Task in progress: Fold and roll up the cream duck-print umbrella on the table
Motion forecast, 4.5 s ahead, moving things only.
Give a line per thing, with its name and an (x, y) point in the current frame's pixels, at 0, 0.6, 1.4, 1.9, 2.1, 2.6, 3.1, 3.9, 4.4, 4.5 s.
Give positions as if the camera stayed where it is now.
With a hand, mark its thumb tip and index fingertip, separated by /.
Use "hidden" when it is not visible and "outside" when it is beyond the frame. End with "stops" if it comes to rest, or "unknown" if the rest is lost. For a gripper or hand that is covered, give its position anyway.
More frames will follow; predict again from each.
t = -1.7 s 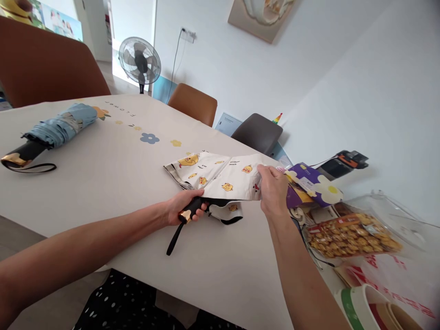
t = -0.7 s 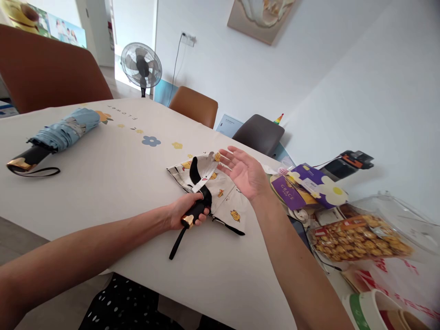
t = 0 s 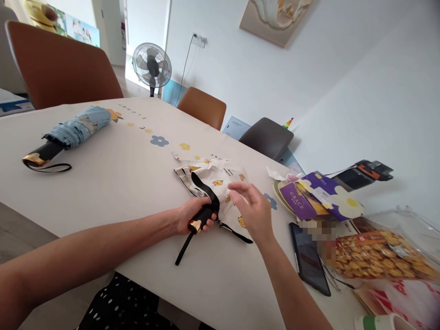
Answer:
cream duck-print umbrella: (214, 190) (218, 194) (221, 201) (221, 199) stops
left hand: (214, 203)/(215, 210) (218, 208)/(219, 217) (225, 221)/(226, 235) (230, 213)/(224, 230) (229, 213)/(222, 227) (223, 216)/(220, 227) (222, 216)/(220, 227) (222, 208)/(222, 220) stops
right hand: (232, 192)/(231, 187) (231, 225)/(229, 217) (229, 232)/(221, 221) (241, 234)/(238, 223) (239, 231)/(238, 219) (229, 174)/(221, 173) (212, 162)/(209, 167) (246, 203)/(246, 197) (250, 221)/(250, 235) (249, 222)/(251, 235)

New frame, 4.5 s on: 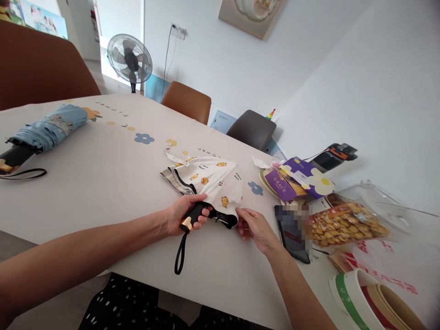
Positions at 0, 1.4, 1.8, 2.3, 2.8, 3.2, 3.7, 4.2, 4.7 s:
cream duck-print umbrella: (208, 189) (216, 166) (204, 178) (205, 181) (201, 176) (201, 177) (205, 181) (207, 185) (208, 185)
left hand: (208, 195)/(209, 206) (199, 182)/(203, 190) (198, 188)/(205, 194) (200, 191)/(201, 198) (198, 187)/(196, 192) (199, 187)/(199, 195) (201, 191)/(208, 202) (206, 199)/(211, 209) (214, 196)/(209, 210)
right hand: (237, 208)/(239, 220) (242, 178)/(234, 182) (238, 187)/(227, 187) (257, 194)/(261, 191) (220, 201)/(216, 188) (212, 190)/(203, 185) (211, 201)/(204, 191) (212, 200)/(205, 192) (218, 205)/(211, 202)

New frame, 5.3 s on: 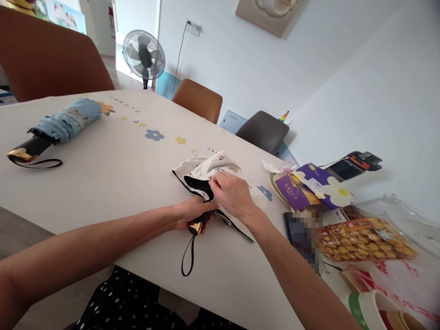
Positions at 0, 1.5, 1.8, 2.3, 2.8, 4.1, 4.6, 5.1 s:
cream duck-print umbrella: (213, 187) (223, 196) (222, 191) (219, 193) (222, 185) (246, 197) (246, 189) (234, 187)
left hand: (223, 201)/(212, 213) (221, 204)/(210, 218) (220, 202)/(211, 220) (219, 199)/(216, 214) (219, 189)/(217, 207) (238, 226)/(229, 232) (242, 210)/(233, 215) (230, 205)/(221, 207)
right hand: (215, 179)/(215, 186) (227, 158)/(232, 162) (231, 140)/(233, 145) (222, 150)/(222, 152) (233, 213)/(222, 225) unknown

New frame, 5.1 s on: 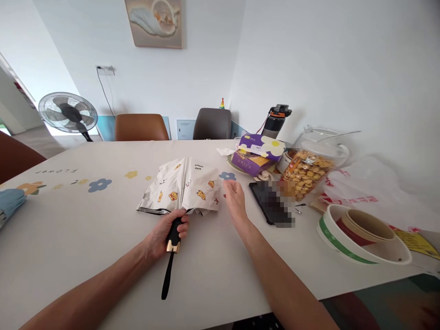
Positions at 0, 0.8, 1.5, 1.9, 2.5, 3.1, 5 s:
cream duck-print umbrella: (184, 192) (183, 191) (188, 191) (193, 193) (204, 189) (205, 189) (196, 186)
left hand: (187, 211)/(181, 217) (183, 209)/(177, 215) (194, 213)/(191, 230) (198, 220)/(198, 239) (188, 217)/(192, 225) (180, 198)/(174, 206) unknown
right hand: (226, 181)/(226, 181) (230, 177)/(220, 177) (182, 215)/(181, 223) (184, 212)/(188, 225) (202, 199)/(203, 202) (201, 199)/(203, 202) (195, 206)/(196, 210)

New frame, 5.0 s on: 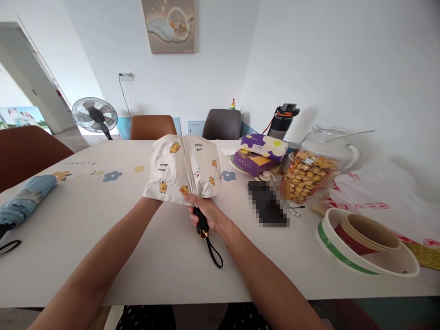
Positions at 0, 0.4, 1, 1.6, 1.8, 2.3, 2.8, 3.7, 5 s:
cream duck-print umbrella: (189, 179) (193, 179) (195, 182) (185, 186) (184, 187) (180, 190) (179, 191) (189, 186) (199, 190)
right hand: (186, 196)/(188, 201) (186, 195)/(190, 198) (188, 194)/(192, 197) (186, 200)/(192, 202) (186, 201)/(192, 202) (185, 204)/(191, 205) (186, 206)/(191, 207) (182, 204)/(185, 203) (183, 201)/(188, 205)

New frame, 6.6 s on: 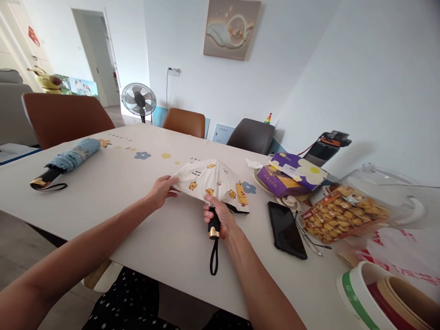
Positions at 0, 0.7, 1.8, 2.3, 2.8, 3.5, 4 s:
cream duck-print umbrella: (212, 188) (215, 185) (207, 188) (203, 187) (199, 193) (208, 191) (212, 190)
left hand: (181, 178)/(179, 181) (180, 184)/(184, 185) (206, 154)/(207, 158) (199, 155)/(203, 159) (185, 155)/(183, 156) (233, 205)/(238, 210) (241, 188)/(247, 188)
right hand: (205, 194)/(208, 200) (209, 194)/(212, 198) (194, 209)/(198, 212) (189, 208)/(187, 202) (187, 211)/(188, 212) (201, 205)/(202, 202) (200, 205)/(201, 201)

